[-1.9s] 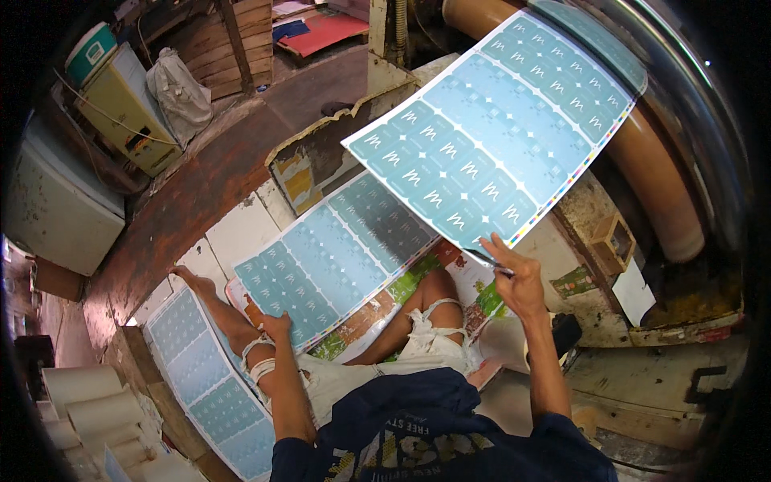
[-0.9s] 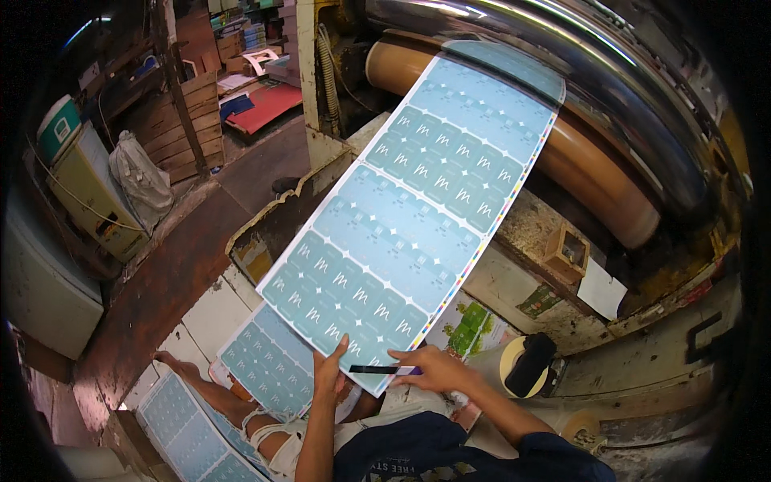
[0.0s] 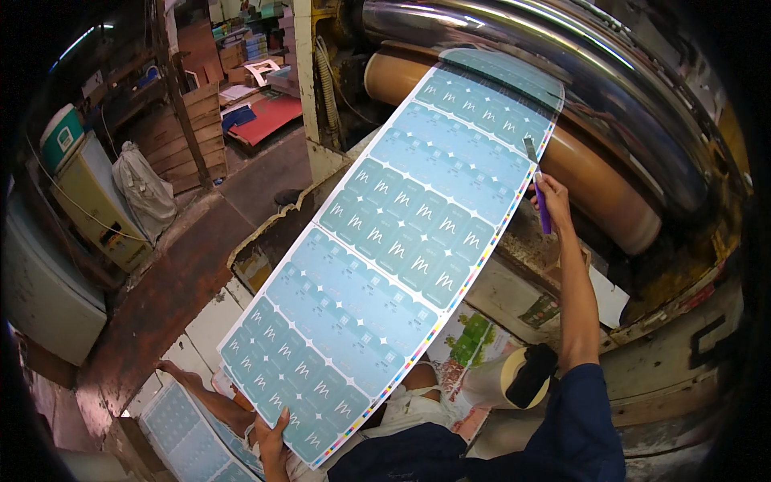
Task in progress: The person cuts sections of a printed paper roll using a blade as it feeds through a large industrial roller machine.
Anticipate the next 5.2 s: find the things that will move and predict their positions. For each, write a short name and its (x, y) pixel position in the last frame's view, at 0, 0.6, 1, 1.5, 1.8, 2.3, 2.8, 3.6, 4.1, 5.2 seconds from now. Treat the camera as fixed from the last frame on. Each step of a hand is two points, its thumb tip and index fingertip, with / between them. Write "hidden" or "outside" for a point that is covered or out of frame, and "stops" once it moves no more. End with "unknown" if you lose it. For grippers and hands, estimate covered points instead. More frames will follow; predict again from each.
purple-handled knife: (538, 187) (501, 210) (510, 181) (501, 201) (458, 278) (427, 323) (400, 355) (363, 390) (396, 361) (518, 186)
blue and teal printed sheet: (379, 265) (341, 313) (327, 315) (319, 331) (313, 340) (305, 353) (302, 348) (273, 375) hidden hidden
blue and teal printed sheet: hidden (463, 139) (467, 136) (460, 141) (424, 213) (395, 262) (369, 278) (383, 263) (401, 259) (394, 258)
left hand: (287, 411)/(278, 399) (259, 441)/(247, 432) (256, 446)/(243, 440) (264, 410)/(254, 407) (271, 401)/(261, 395) (295, 419)/(259, 407) (277, 426)/(259, 408) (325, 360)/(333, 351) (334, 362)/(318, 352) (321, 381)/(307, 376)
right hand: (540, 174)/(534, 177) (514, 210)/(499, 180) (522, 198)/(508, 182) (512, 219)/(498, 198) (468, 289)/(456, 267) (429, 336)/(421, 315) (408, 367)/(392, 344) (383, 392)/(366, 369) (410, 376)/(400, 357) (519, 179)/(514, 181)

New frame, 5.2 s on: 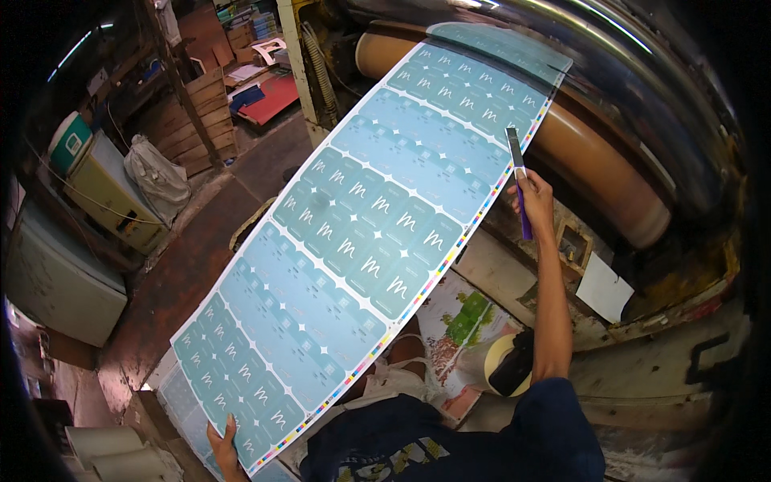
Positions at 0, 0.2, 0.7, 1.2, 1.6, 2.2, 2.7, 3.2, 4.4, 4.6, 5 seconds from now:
purple-handled knife: (519, 181) (527, 174) (543, 151) (512, 141) (531, 117) (389, 316) (317, 409) (325, 438) (273, 469) (285, 438) (490, 270)
blue and teal printed sheet: (337, 275) (331, 270) (340, 283) (344, 292) (319, 294) (281, 337) (254, 363) (263, 359) (183, 414) hidden hidden
blue and teal printed sheet: hidden hidden hidden (476, 31) (508, 6) (124, 302) (136, 435) (137, 442) (198, 380) (260, 343) (287, 343)
left hand: (231, 418)/(225, 407) (226, 419)/(218, 407) (226, 427)/(216, 418) (237, 434)/(224, 428) (224, 435)/(215, 430) (232, 412)/(218, 404) (228, 401)/(203, 393) (268, 420)/(228, 406) (216, 423)/(228, 406) (214, 431)/(210, 419) (202, 443)/(197, 432)
right hand: (519, 171)/(513, 172) (528, 164)/(522, 163) (534, 166)/(543, 150) (537, 152)/(514, 128) (546, 129)/(529, 113) (403, 327)/(374, 300) (334, 420)/(307, 400) (338, 444)/(310, 423) (282, 472)/(265, 455) (301, 452)/(299, 440) (490, 263)/(488, 255)

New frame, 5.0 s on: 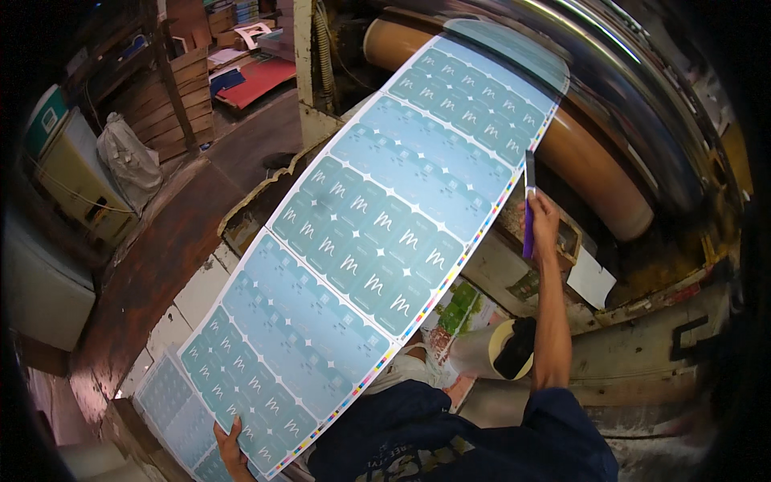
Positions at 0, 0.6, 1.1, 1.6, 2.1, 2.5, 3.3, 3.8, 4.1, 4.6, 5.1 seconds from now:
purple-handled knife: (529, 202) (490, 195) (474, 214) (440, 283) (412, 326) (372, 355) (577, 151) (547, 163) (566, 158) (522, 140) (496, 170)
blue and teal printed sheet: (343, 283) (323, 310) (289, 328) (291, 310) (279, 317) (226, 371) (226, 371) hidden hidden hidden hidden
blue and teal printed sheet: hidden (473, 103) (458, 126) (415, 158) (394, 196) (391, 200) (403, 202) (368, 240) (364, 252) (348, 275) (285, 316)
blue and teal printed sheet: hidden hidden hidden hidden hidden hidden hidden hidden hidden (494, 79) (468, 106)
left hand: (236, 419)/(224, 409) (228, 441)/(219, 432) (217, 434)/(210, 431) (241, 380)/(230, 373) (261, 360)/(224, 359) (323, 330)/(335, 313) (311, 376)/(302, 355) (278, 411)/(268, 390) (275, 422)/(265, 404) (269, 436)/(258, 424) (225, 440)/(216, 435)
right hand: (531, 196)/(525, 193) (512, 202)/(507, 170) (490, 228)/(474, 208) (453, 296)/(436, 269) (423, 331)/(403, 307) (403, 359)/(382, 334) (584, 141)/(575, 141) (552, 155)/(546, 156) (549, 161)/(557, 151) (548, 152)/(533, 132) (511, 187)/(502, 171)

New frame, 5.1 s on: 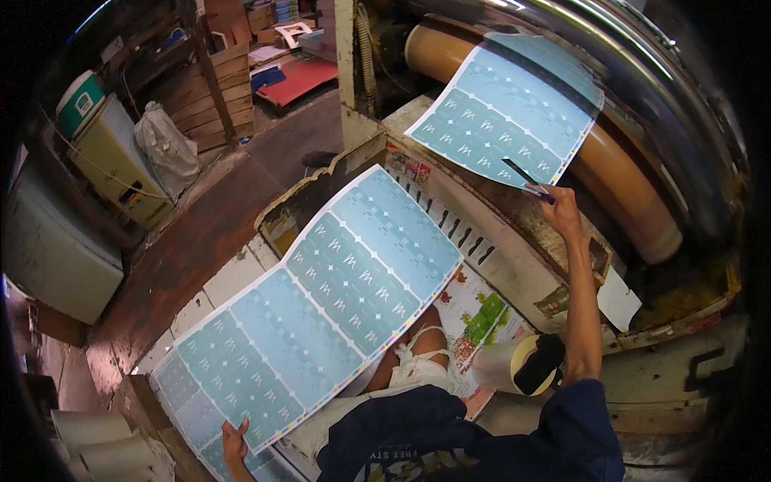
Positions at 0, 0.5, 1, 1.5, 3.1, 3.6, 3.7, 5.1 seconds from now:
purple-handled knife: (530, 181) (470, 257) (452, 290) (449, 337) (550, 180) (548, 161) (552, 149) (472, 226)
blue and teal printed sheet: (506, 118) (443, 192) (429, 214) (430, 235) (359, 260) (368, 240) (369, 238) (332, 305)
left hand: (245, 420)/(237, 415) (277, 383)/(271, 376) (283, 375)/(268, 368) (320, 387)/(276, 381) (261, 377)/(249, 364) (270, 361)/(259, 347) (270, 358)/(259, 344) (271, 371)/(265, 364)
right hand: (543, 198)/(536, 182) (476, 272)/(470, 255) (459, 304)/(451, 284) (450, 338)/(439, 319) (553, 171)/(546, 175) (541, 162)/(546, 166) (541, 160)/(548, 163) (485, 245)/(481, 230)

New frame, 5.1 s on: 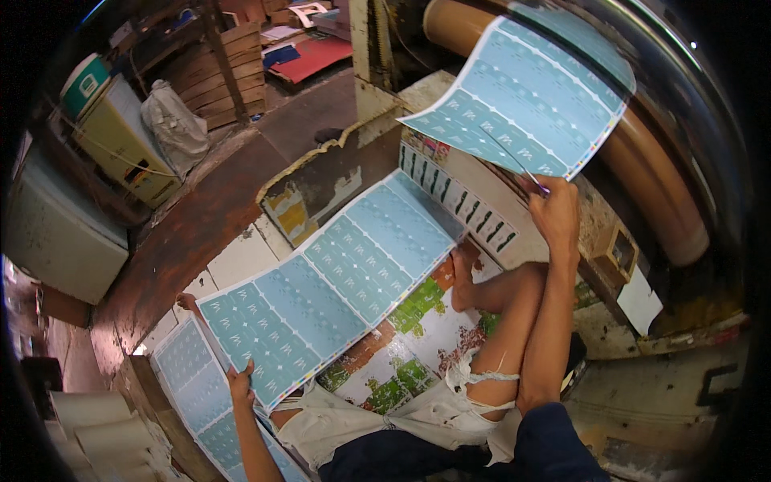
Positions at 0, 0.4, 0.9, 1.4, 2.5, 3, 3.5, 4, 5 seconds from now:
purple-handled knife: (520, 169) (486, 174) (464, 213) (391, 269) (621, 132) (628, 146) (590, 128) (562, 138) (485, 196)
blue and teal printed sheet: (331, 283) (346, 272) (348, 275) (306, 297) (279, 297) hidden hidden hidden hidden
blue and teal printed sheet: (530, 102) (522, 113) (505, 139) (491, 146) (461, 189) (434, 225) (394, 254) (337, 285) (365, 263)
blue and teal printed sheet: hidden hidden hidden hidden hidden hidden (549, 76) (542, 89) (529, 116)
left hand: (253, 361)/(246, 352) (271, 339)/(258, 332) (315, 375)/(280, 347) (341, 339)/(308, 320) (345, 332)/(338, 322) (304, 370)/(297, 357) (278, 402)/(265, 386) (252, 381)/(242, 374) (399, 294)/(391, 288)
right hand: (539, 194)/(532, 175) (503, 200)/(506, 196) (476, 227)/(491, 231) (422, 282)/(444, 271) (623, 122)/(615, 123) (603, 152)/(611, 148) (608, 151)/(598, 132) (586, 171)/(586, 155) (504, 183)/(502, 184)

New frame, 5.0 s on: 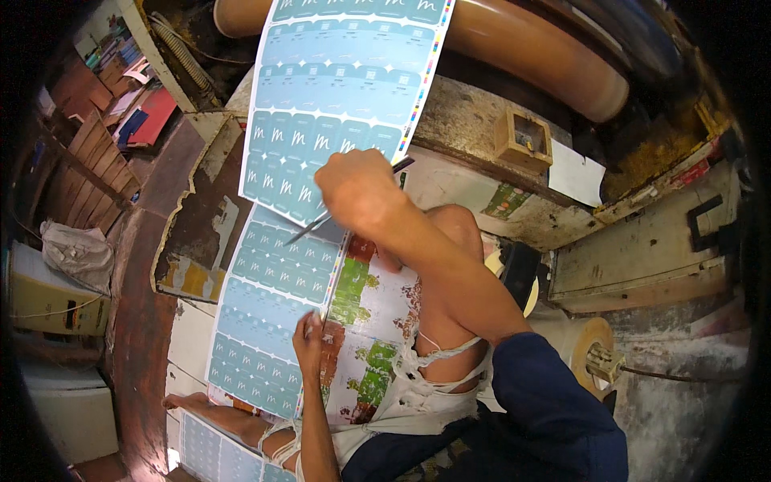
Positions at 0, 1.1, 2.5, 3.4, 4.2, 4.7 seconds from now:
purple-handled knife: (325, 219) (351, 107) (477, 23) (412, 112) (343, 142) (319, 193)
blue and teal printed sheet: (275, 307) (246, 364) hidden hidden hidden hidden
blue and teal printed sheet: (337, 102) (332, 160) (324, 186) (277, 337) (271, 306) (274, 315)
blue and teal printed sheet: hidden hidden hidden (339, 73) (335, 66) (335, 88)
left hand: (316, 319)/(311, 313) (288, 311)/(288, 303) (278, 395)/(270, 384) (255, 478)/(244, 471) (241, 409)/(233, 404) (244, 406)/(228, 407)
right hand: (339, 195)/(339, 195) (361, 118)/(367, 120) (474, 34)/(474, 39) (434, 137)/(427, 127) (370, 159)/(377, 157) (353, 206)/(368, 192)

